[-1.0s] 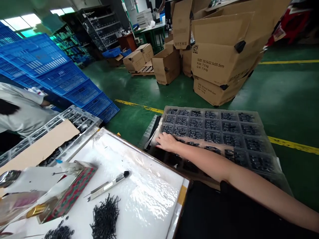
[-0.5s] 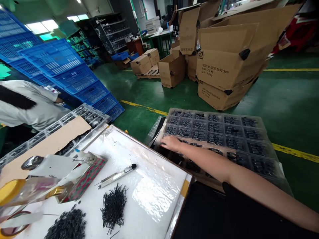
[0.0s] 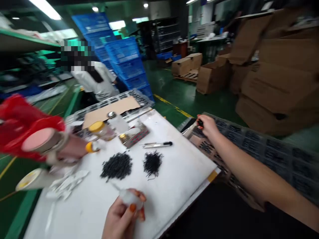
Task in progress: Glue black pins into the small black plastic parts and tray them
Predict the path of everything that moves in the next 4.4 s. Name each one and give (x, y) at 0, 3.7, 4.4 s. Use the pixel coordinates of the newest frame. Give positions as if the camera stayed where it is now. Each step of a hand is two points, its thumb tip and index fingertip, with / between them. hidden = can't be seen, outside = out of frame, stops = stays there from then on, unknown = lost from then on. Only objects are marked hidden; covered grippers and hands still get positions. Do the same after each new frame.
small white glue bottle: (130, 197) outside outside
handful of black plastic parts: (200, 123) outside hidden
handful of black plastic parts: hidden (207, 125) outside
left hand: (137, 202)/(139, 195) outside outside
right hand: (196, 114)/(195, 118) (198, 113)/(199, 118) outside

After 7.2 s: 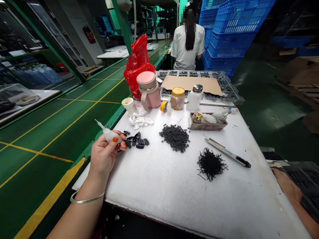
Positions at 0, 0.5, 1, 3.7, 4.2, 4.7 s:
small white glue bottle: (111, 136) (109, 136) (95, 139) hidden hidden (101, 136)
handful of black plastic parts: hidden hidden hidden hidden (286, 170) (232, 156)
left hand: (119, 139)/(120, 134) (118, 139)/(118, 134) (103, 141)/(106, 136) unknown
right hand: (264, 171)/(263, 168) (273, 166)/(270, 170) unknown

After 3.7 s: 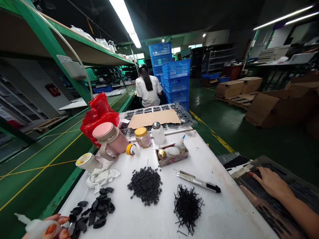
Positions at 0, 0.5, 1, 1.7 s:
handful of black plastic parts: hidden (260, 172) (213, 181) (92, 202)

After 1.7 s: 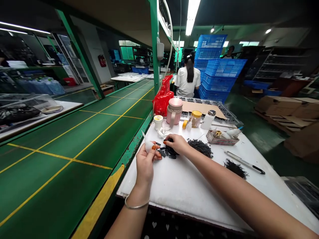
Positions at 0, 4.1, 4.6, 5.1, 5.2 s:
small white glue bottle: (149, 145) (147, 144) (154, 147) (161, 150) (163, 151)
handful of black plastic parts: hidden (277, 154) (162, 137) hidden hidden
right hand: (164, 142)/(166, 142) (269, 143)/(270, 152) (159, 139)/(165, 141) (168, 138)/(168, 135) (167, 152)/(165, 143)

